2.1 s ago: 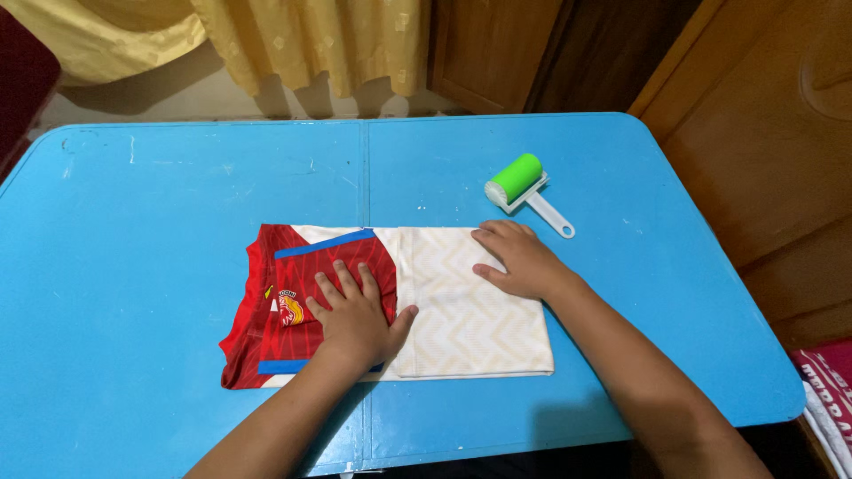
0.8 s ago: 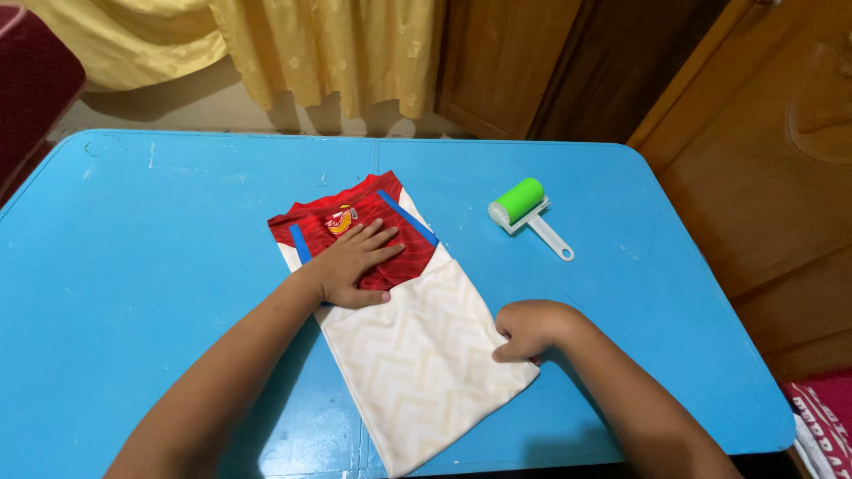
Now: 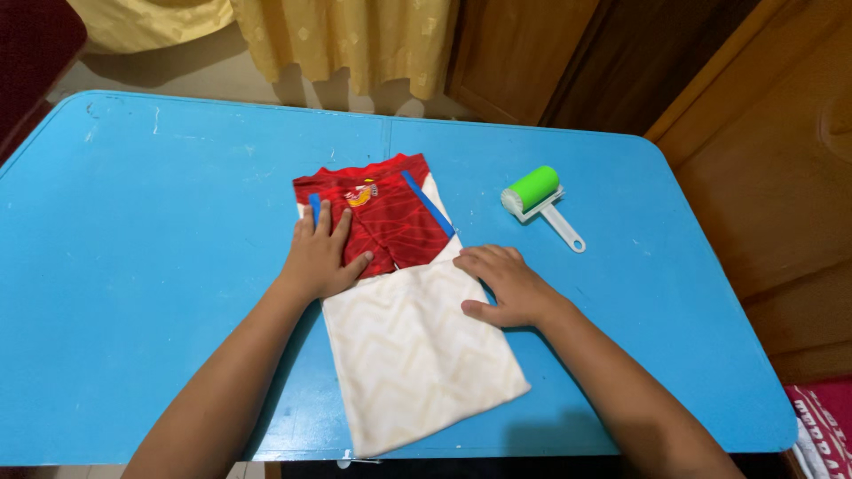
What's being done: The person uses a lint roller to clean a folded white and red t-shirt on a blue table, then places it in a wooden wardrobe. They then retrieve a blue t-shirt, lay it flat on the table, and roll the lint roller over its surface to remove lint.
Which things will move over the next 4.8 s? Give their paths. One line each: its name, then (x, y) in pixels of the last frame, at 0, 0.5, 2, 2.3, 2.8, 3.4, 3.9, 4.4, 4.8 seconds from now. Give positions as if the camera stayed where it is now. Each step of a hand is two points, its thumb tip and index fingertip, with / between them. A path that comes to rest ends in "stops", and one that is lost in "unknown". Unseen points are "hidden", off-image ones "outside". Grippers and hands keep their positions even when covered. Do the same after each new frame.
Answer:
white and red t-shirt: (398, 290) (408, 301) (412, 300) (429, 301) (427, 301) (433, 298) (429, 299) (429, 298) (436, 301)
left hand: (368, 257)/(344, 209) (388, 262)/(384, 210) (370, 246)/(370, 210) (370, 260)/(376, 222) (342, 362)/(372, 333) (340, 364)/(364, 361) (346, 352)/(363, 347) (351, 374)/(373, 367) (365, 358)/(382, 354)
right hand: (467, 310)/(456, 262) (473, 317)/(461, 273) (460, 298)/(452, 243) (477, 298)/(466, 245) (513, 328)/(504, 310) (540, 354)/(513, 347) (540, 396)/(499, 371) (513, 400)/(506, 387) (540, 375)/(517, 371)

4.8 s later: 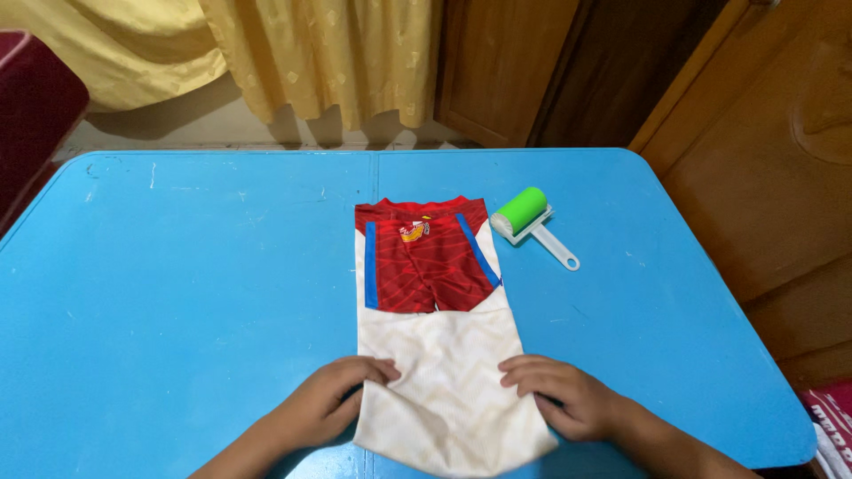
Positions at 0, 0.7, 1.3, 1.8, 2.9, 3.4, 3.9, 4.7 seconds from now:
white and red t-shirt: (435, 326) (440, 347) (447, 351) (448, 325) (435, 312) stops
green lint roller with white handle: (527, 220) (527, 220) (527, 220) (527, 220) (527, 220) (527, 220) (510, 256) (481, 287)
left hand: (368, 389)/(384, 383) (375, 428)/(393, 418) (397, 419)/(400, 375) (384, 293)/(397, 291) (437, 369)/(428, 305) (455, 364)/(447, 305) (453, 350)/(429, 295) (451, 358)/(420, 297)
right hand: (545, 394)/(521, 392) (535, 437)/(518, 413) (534, 370)/(522, 397) (513, 291)/(497, 290) (454, 386)/(455, 305) (523, 265)/(531, 232) (532, 266)/(535, 256) (512, 309)/(493, 295)

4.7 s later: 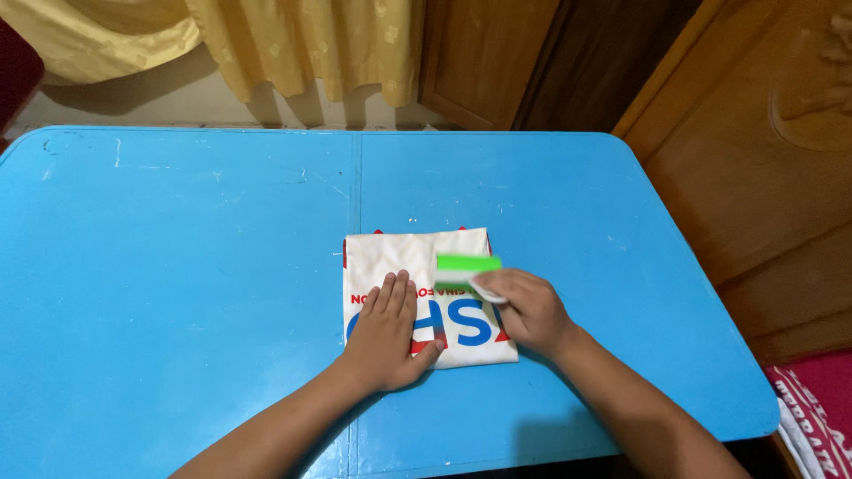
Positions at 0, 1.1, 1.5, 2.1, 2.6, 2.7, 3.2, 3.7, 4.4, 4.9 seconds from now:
green lint roller with white handle: (469, 274) (462, 294) (456, 273) (480, 330) (486, 347) (479, 319) (444, 342) (392, 264) (390, 286) (386, 284)
left hand: (437, 344)/(407, 283) (435, 342)/(401, 281) (434, 341)/(399, 281) (396, 313)/(392, 268) (372, 305)/(352, 268) (364, 301)/(347, 270) (353, 317)/(349, 283) (355, 353)/(338, 263) (356, 358)/(346, 269) (348, 353)/(349, 272)
right hand: (499, 296)/(480, 282) (491, 300)/(479, 288) (476, 299)/(473, 282) (505, 311)/(497, 309) (508, 309)/(501, 312) (507, 309)/(500, 307) (488, 342)/(479, 343) (407, 324)/(389, 298) (415, 307)/(397, 292) (406, 308)/(391, 290)

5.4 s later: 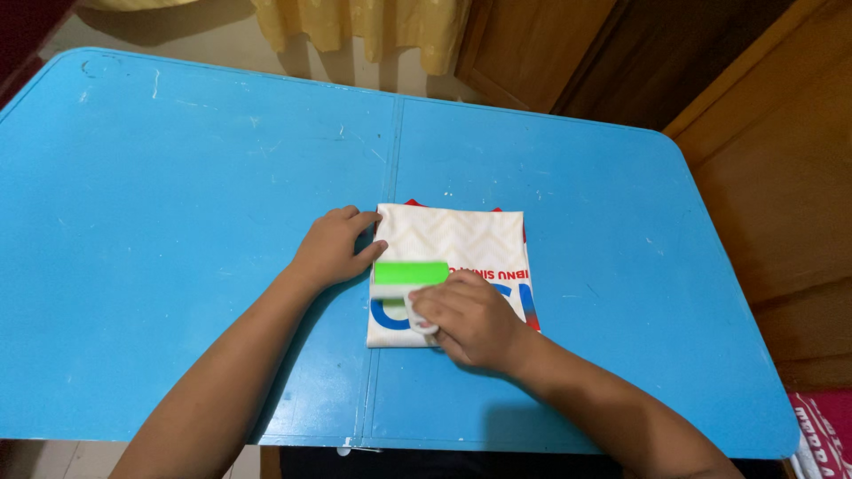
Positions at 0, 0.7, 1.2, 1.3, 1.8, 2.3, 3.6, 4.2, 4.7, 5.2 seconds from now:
white and red t-shirt: (451, 275) (451, 275) (451, 275) (451, 275) (451, 275) (454, 282) (460, 227) (435, 323) (436, 326) (471, 319)
green lint roller with white handle: (410, 283) (403, 329) (420, 263) (446, 236) (552, 183) (560, 189) stops
left hand: (381, 247)/(377, 219) (380, 245)/(373, 209) (371, 241)/(366, 210) (373, 234)/(366, 217) (380, 235)/(374, 219) (384, 228)/(384, 225) (359, 229)/(366, 227) (304, 319)/(329, 290) (350, 281)/(357, 261) (516, 229)/(530, 210)
right hand: (433, 328)/(417, 312) (428, 364)/(411, 353) (447, 302)/(427, 283) (477, 272)/(453, 249) (554, 214)/(549, 195) (567, 246)/(553, 235) (553, 239)/(560, 224) (493, 406)/(483, 380) (516, 320)/(525, 285) (463, 408)/(464, 384)

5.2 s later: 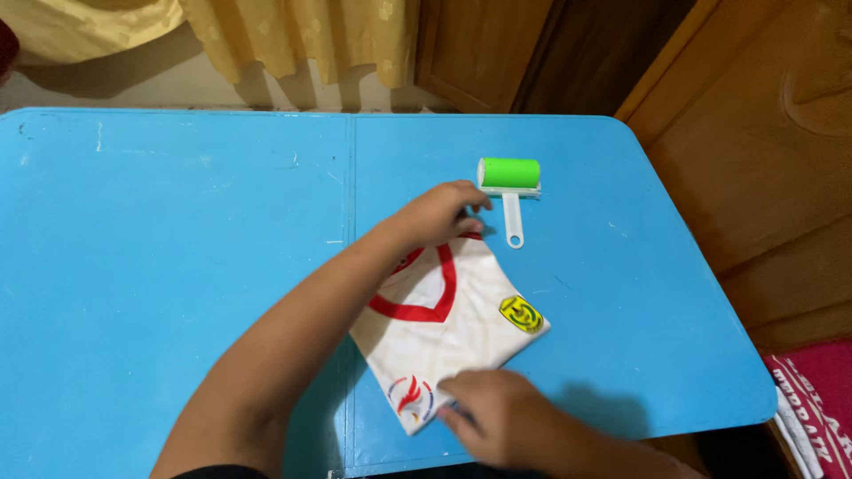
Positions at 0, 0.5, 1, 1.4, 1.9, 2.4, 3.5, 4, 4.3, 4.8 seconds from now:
white and red t-shirt: (441, 323) (442, 323) (426, 312) (431, 308) stops
green lint roller with white handle: (510, 184) (510, 184) (510, 184) (510, 184) (507, 204) (497, 270) (473, 279) (489, 318) (479, 304) (493, 338)
left hand: (479, 230)/(488, 210) (348, 265)/(329, 252) (344, 253)/(334, 245) (417, 337)/(423, 284) (438, 322)/(436, 275) (428, 303)/(418, 258) (425, 300)/(406, 251) (417, 294)/(407, 250) stops
right hand: (446, 412)/(446, 389) (502, 276)/(511, 265) (486, 275)/(500, 281) (504, 246)/(508, 217) (511, 238)/(513, 215) (540, 304)/(513, 286) (488, 295)/(480, 274) (498, 298)/(490, 299) (497, 300)/(487, 298) (505, 310)/(496, 317)

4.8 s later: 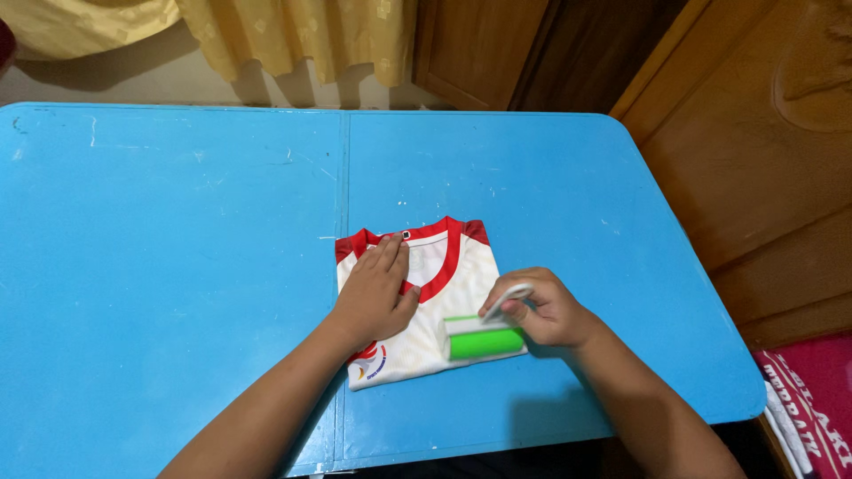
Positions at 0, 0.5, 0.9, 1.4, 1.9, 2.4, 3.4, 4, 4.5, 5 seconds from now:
green lint roller with white handle: (485, 333) (476, 320) (471, 321) (426, 277) (415, 246) (421, 293) (425, 334) (378, 305) (371, 296) (371, 339)
left hand: (413, 288)/(402, 244) (411, 288)/(395, 241) (384, 284)/(367, 237) (348, 240)/(350, 227) (351, 239)/(354, 236) (389, 285)/(401, 258) (371, 265)/(383, 241) (347, 240)/(349, 235) stops
right hand: (499, 306)/(491, 312) (495, 306)/(484, 305) (499, 311)/(490, 312) (466, 327)/(433, 304) (447, 284)/(420, 262) (447, 317)/(432, 304) (451, 341)/(440, 333) (421, 358)/(391, 339) (406, 349)/(378, 323) (397, 383)/(385, 362)

